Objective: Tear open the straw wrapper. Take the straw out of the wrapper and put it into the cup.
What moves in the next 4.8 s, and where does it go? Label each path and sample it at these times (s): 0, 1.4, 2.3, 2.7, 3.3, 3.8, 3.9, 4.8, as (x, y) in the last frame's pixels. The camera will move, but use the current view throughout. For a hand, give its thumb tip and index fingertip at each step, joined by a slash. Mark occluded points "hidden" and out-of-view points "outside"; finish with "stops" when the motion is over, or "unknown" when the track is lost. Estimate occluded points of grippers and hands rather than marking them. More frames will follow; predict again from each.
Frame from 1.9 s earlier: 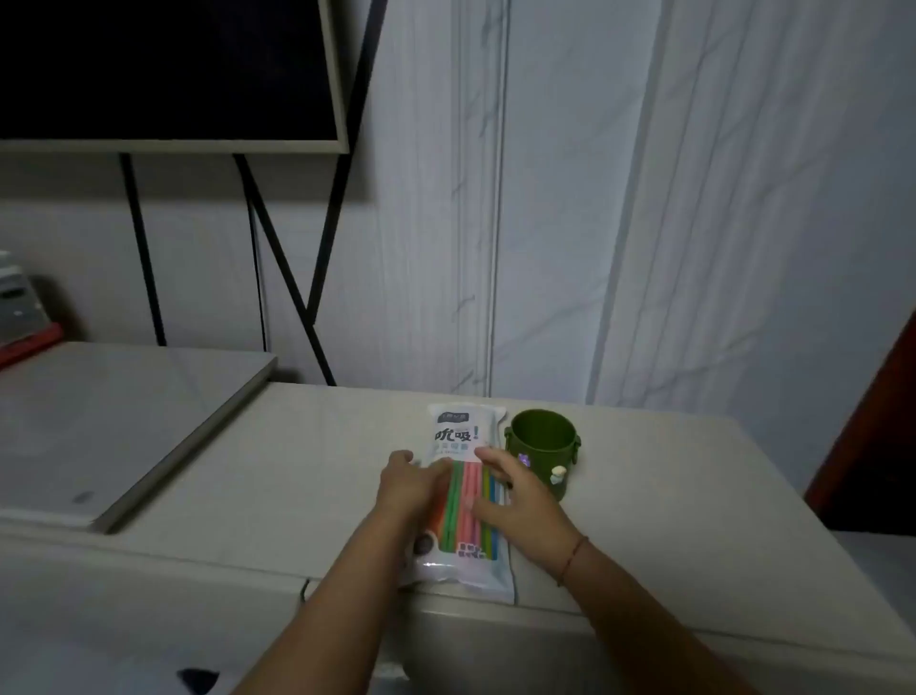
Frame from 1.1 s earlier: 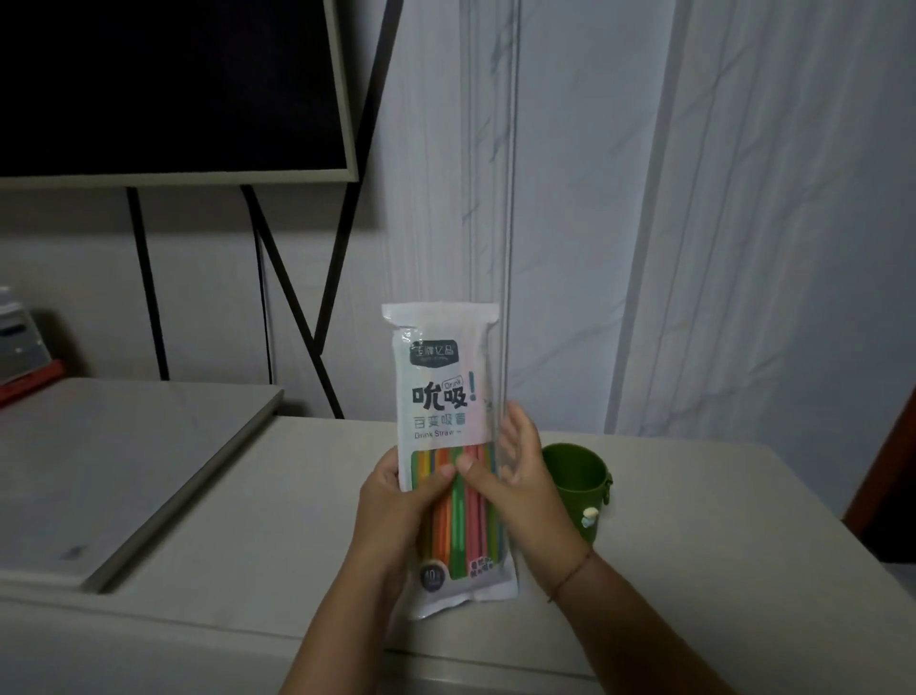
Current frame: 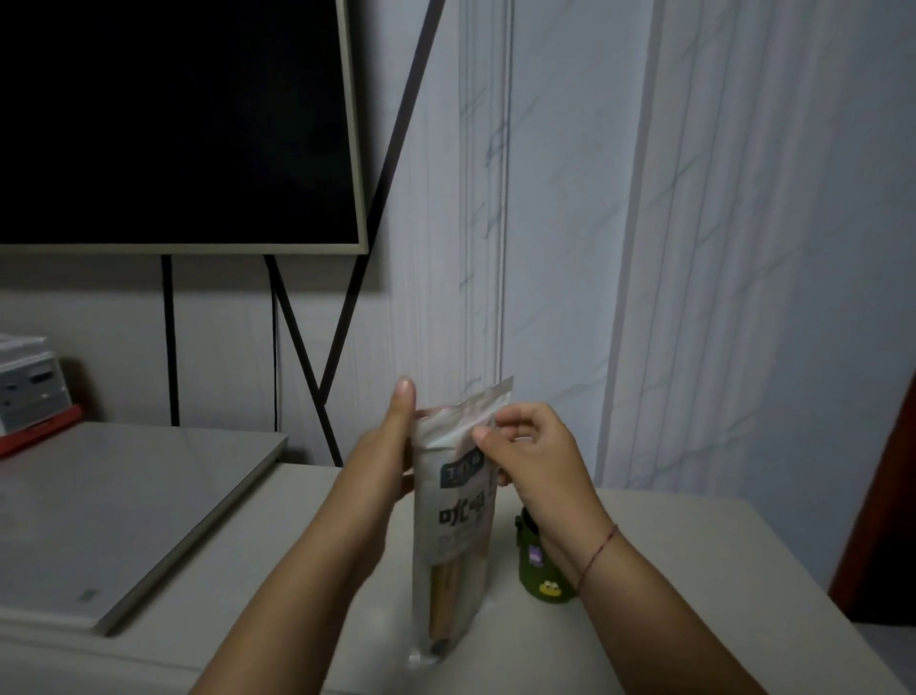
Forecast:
white plastic straw packet: (455, 523) (443, 538) (478, 510) (447, 509) (417, 470) (407, 442) (406, 440) (397, 491)
left hand: (416, 383)/(476, 417) (418, 423)/(426, 433) (495, 421)/(485, 451) (446, 472)/(517, 510) (451, 461)/(440, 448) (478, 477)/(454, 441) (479, 475)/(455, 441) (432, 474)/(415, 457)
right hand: (473, 425)/(491, 417) (500, 433)/(500, 448) (545, 437)/(525, 436) (546, 465)/(533, 459) (565, 485)/(541, 476) (555, 474)/(522, 460) (551, 473)/(521, 463) (592, 481)/(577, 476)

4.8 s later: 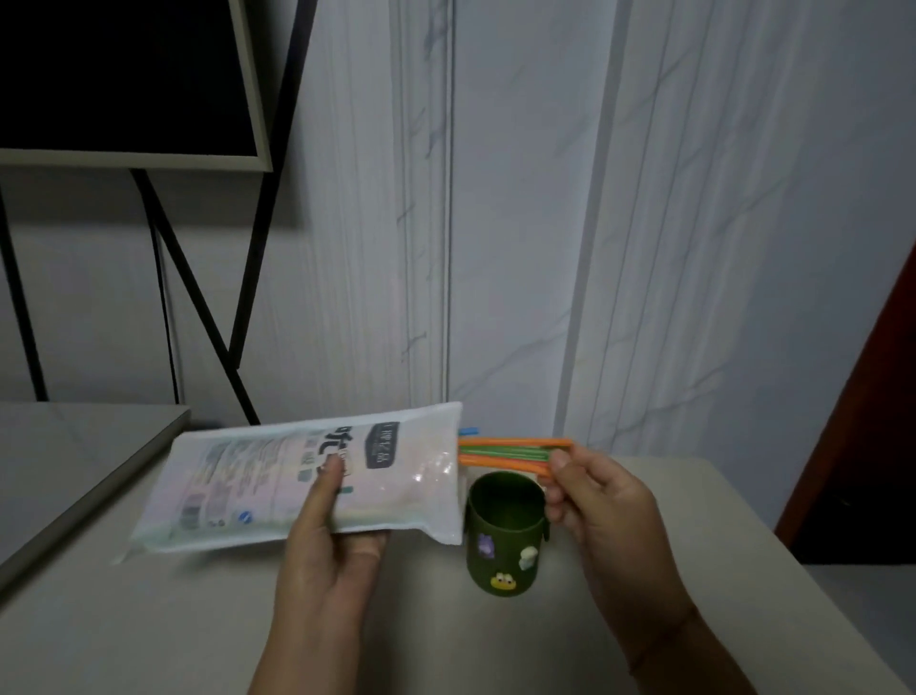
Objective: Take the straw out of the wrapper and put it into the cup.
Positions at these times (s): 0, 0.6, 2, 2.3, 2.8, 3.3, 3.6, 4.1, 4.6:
white plastic straw packet: (303, 480) (306, 510) (255, 517) (261, 515) (279, 510) (325, 507) (323, 487) (309, 441) (295, 470)
bunch of orange, green and red straws: (512, 456) (536, 476) (638, 475) (688, 482) (622, 459) (562, 442) (573, 446) stops
left hand: (350, 455)/(332, 433) (358, 476)/(334, 459) (310, 478)/(290, 464) (316, 478)/(294, 465) (332, 476)/(309, 462) (378, 480)/(350, 467) (386, 469)/(364, 449) (417, 477)/(390, 435) (416, 480)/(400, 453)
right hand: (557, 455)/(538, 450) (517, 483)/(511, 444) (627, 449)/(616, 447) (668, 453)/(659, 455) (588, 445)/(580, 452) (570, 454)/(562, 449) (581, 480)/(569, 480) (522, 466)/(487, 463) (500, 475)/(478, 477)

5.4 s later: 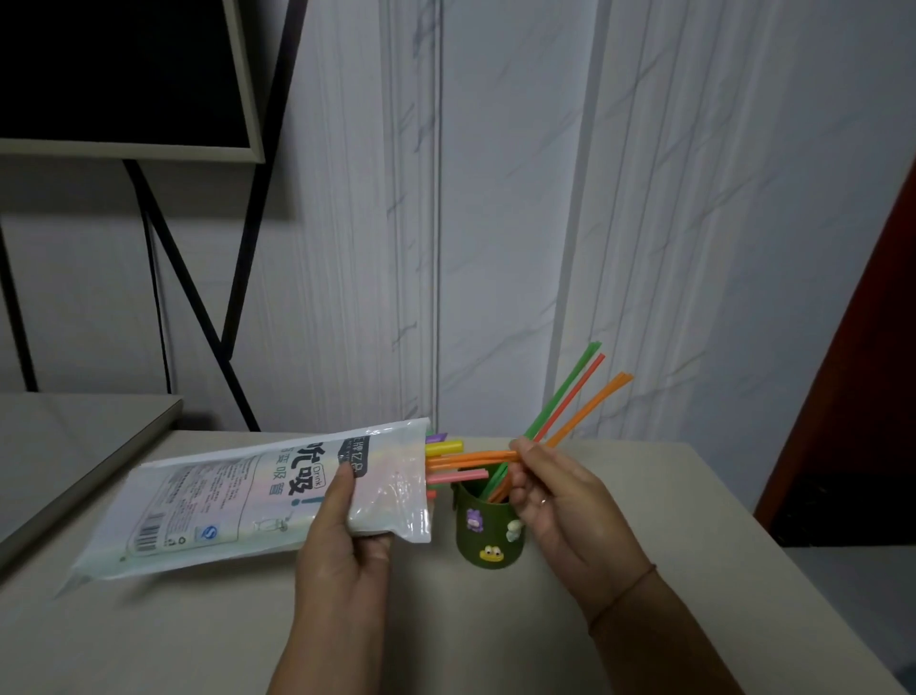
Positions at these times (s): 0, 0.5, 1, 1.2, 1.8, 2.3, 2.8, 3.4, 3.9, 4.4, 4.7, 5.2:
white plastic straw packet: (263, 499) (254, 504) (258, 499) (247, 503) (259, 507) (256, 512) (257, 509) (209, 526) (217, 518) (224, 514) (239, 506) (257, 492)
bunch of orange and pink straws: (475, 461) (497, 462) (484, 465) (489, 459) (509, 456) (528, 452) (525, 452) (618, 434) (654, 424) (641, 425) (585, 434) (565, 442)
bunch of pink and green straws: hidden hidden hidden hidden hidden hidden hidden (393, 466) (403, 470) (409, 470) (425, 474) (446, 479)
left hand: (357, 460)/(336, 455) (349, 460)/(328, 453) (357, 459)/(336, 453) (343, 458)/(323, 454) (351, 462)/(333, 455) (350, 464)/(332, 458) (348, 461)/(332, 452) (309, 468)/(297, 460) (320, 467)/(305, 461) (325, 468)/(311, 460) (341, 466)/(325, 459) (362, 462)/(345, 453)
right hand: (515, 445)/(507, 445) (521, 442)/(510, 445) (480, 457)/(471, 456) (515, 444)/(506, 444) (494, 448)/(490, 448) (497, 441)/(490, 439) (486, 443)/(484, 446) (620, 413)/(620, 414) (643, 407)/(648, 409) (622, 413)/(625, 419) (561, 431)/(562, 430) (560, 433)/(551, 440)

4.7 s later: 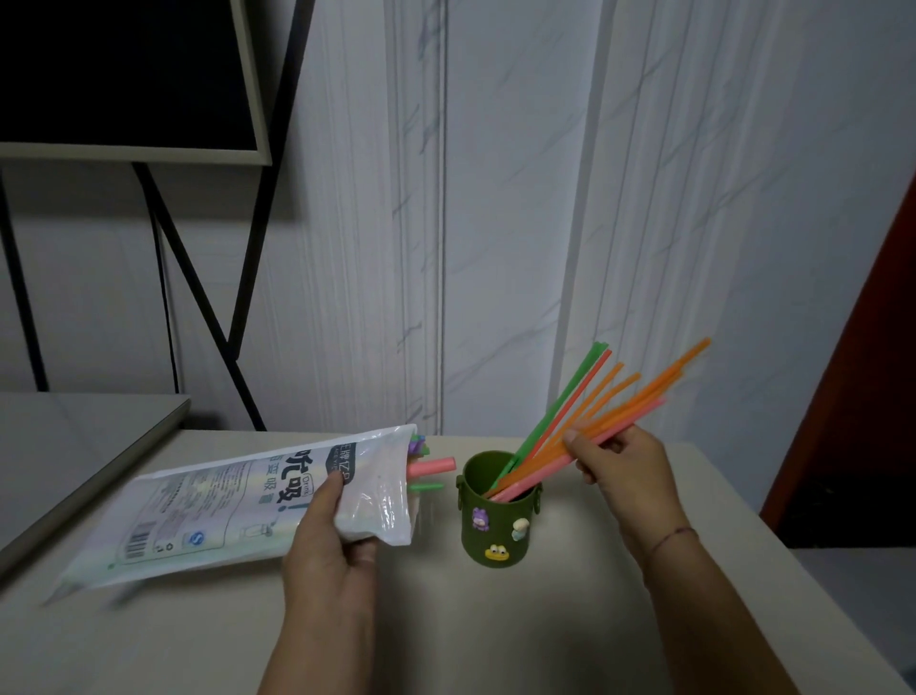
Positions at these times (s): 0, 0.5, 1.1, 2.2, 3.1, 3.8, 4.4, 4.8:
white plastic straw packet: (248, 504) (266, 490) (268, 448) (279, 501) (247, 515) (281, 494) (306, 482) (290, 461)
bunch of orange and pink straws: (591, 433) (571, 441) (581, 428) (581, 428) (581, 428) (581, 428) hidden hidden
bunch of pink and green straws: (431, 473) (452, 478) (481, 494) (511, 465) (622, 447) (581, 448) (587, 437) (587, 437)
left hand: (348, 465)/(332, 458) (369, 461)/(352, 452) (388, 453)/(369, 443) (377, 466)/(360, 457) (350, 466)/(328, 464) (384, 465)/(364, 460) (401, 464)/(385, 457) (392, 451)/(377, 439)
right hand: (566, 430)/(567, 430) (565, 432)/(556, 440) (491, 437)/(456, 463) (460, 457)/(455, 456) (574, 436)/(567, 439) (562, 446)/(559, 454) (485, 458)/(482, 474) (470, 464)/(468, 449)

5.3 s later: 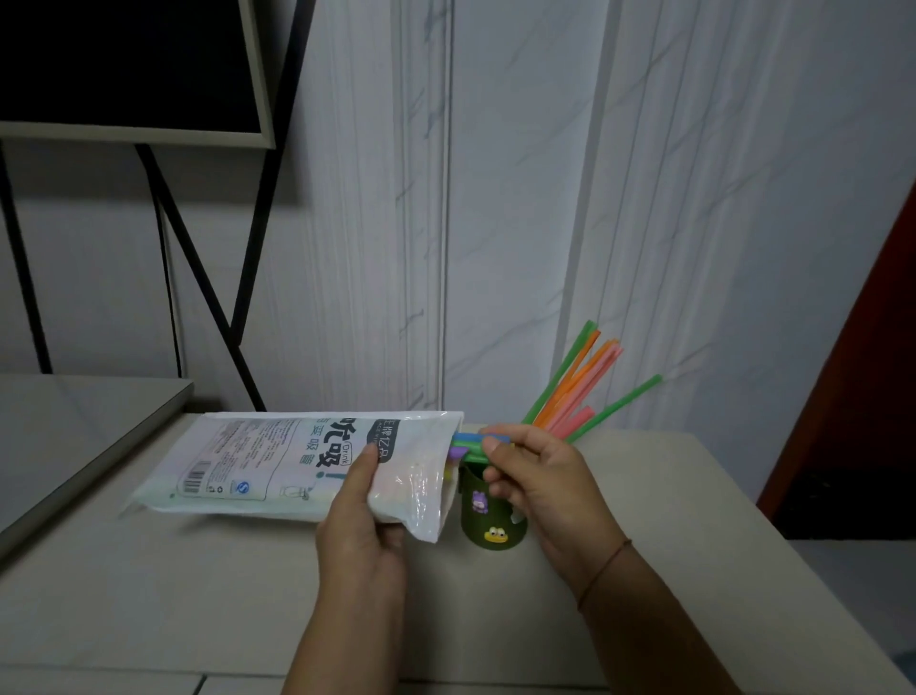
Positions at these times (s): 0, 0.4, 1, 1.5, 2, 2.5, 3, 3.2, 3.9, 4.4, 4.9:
white plastic straw packet: (301, 466) (303, 471) (290, 482) (267, 487) (258, 493) (270, 490) (291, 478) (291, 476) (259, 488) (277, 484) (275, 494)
bunch of green, yellow and pink straws: hidden (476, 456) (494, 446) (511, 438) (554, 432) (614, 425) (579, 426) (582, 396) stops
bunch of blue and green straws: (479, 441) (466, 437) (454, 426) (430, 425) (426, 431) (440, 435) (466, 442) (469, 442) (476, 454) (494, 446) (553, 426)
left hand: (384, 440)/(366, 435) (382, 441)/(365, 432) (365, 443)/(351, 437) (345, 446)/(330, 447) (343, 451)/(326, 454) (354, 450)/(335, 451) (379, 447)/(361, 444) (380, 446)/(361, 443) (343, 450)/(326, 449) (363, 450)/(347, 445) (365, 459)/(346, 458)
right hand: (483, 441)/(477, 434) (464, 455)/(465, 439) (476, 435)/(469, 426) (512, 422)/(505, 422) (542, 418)/(536, 418) (582, 421)/(578, 420) (530, 450)/(531, 453) (537, 461)/(545, 483) (507, 442)/(503, 442) (495, 429)/(492, 425) (539, 406)/(530, 411)

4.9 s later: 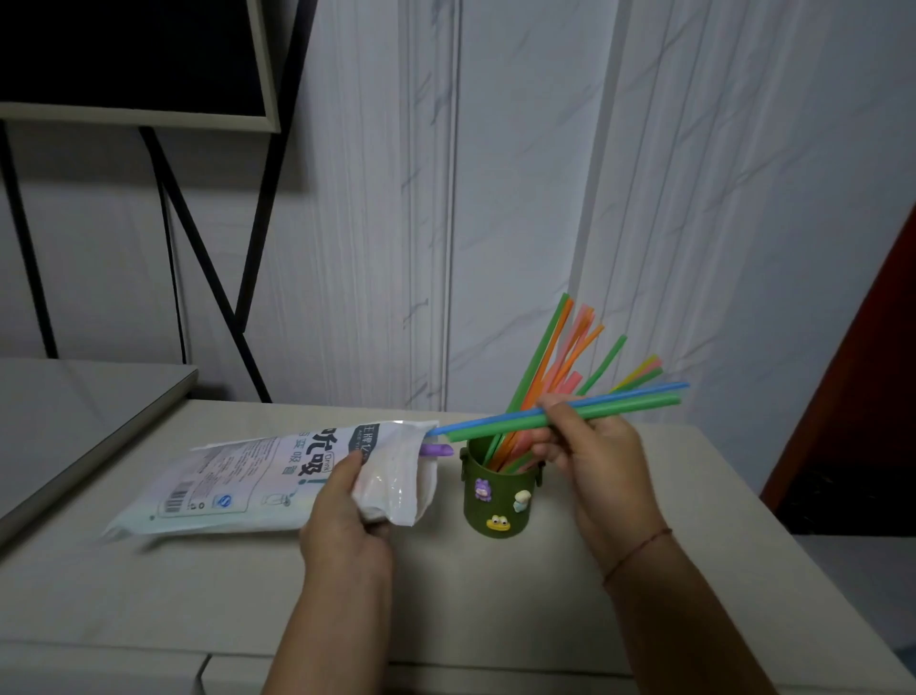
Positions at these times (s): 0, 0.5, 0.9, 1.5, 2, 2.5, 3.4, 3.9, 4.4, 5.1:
white plastic straw packet: (279, 479) (281, 480) (291, 478) (296, 474) (281, 442) (270, 382) (291, 432) (263, 458) (269, 464) (271, 468)
bunch of blue and green straws: (558, 414) (638, 416) (575, 427) (569, 423) (590, 412) stops
bunch of yellow, pink and green straws: hidden hidden hidden hidden hidden (480, 468) (466, 452) (474, 435) (468, 446) (508, 427)
left hand: (369, 445)/(349, 444) (370, 447)/(349, 449) (378, 448)/(360, 446) (385, 441)/(367, 442) (386, 432)/(366, 429) (411, 417)/(381, 396) (396, 428)/(372, 414) (373, 433)/(349, 426) (366, 434)/(358, 426) (368, 434)/(348, 431)
right hand: (543, 395)/(535, 400) (615, 402)/(612, 406) (530, 436)/(530, 435) (532, 434)/(541, 444) (483, 437)/(457, 468) (497, 425)/(451, 421) (464, 435)/(458, 426) (507, 407)/(494, 415) (470, 429)/(463, 427) (464, 421)/(460, 416)

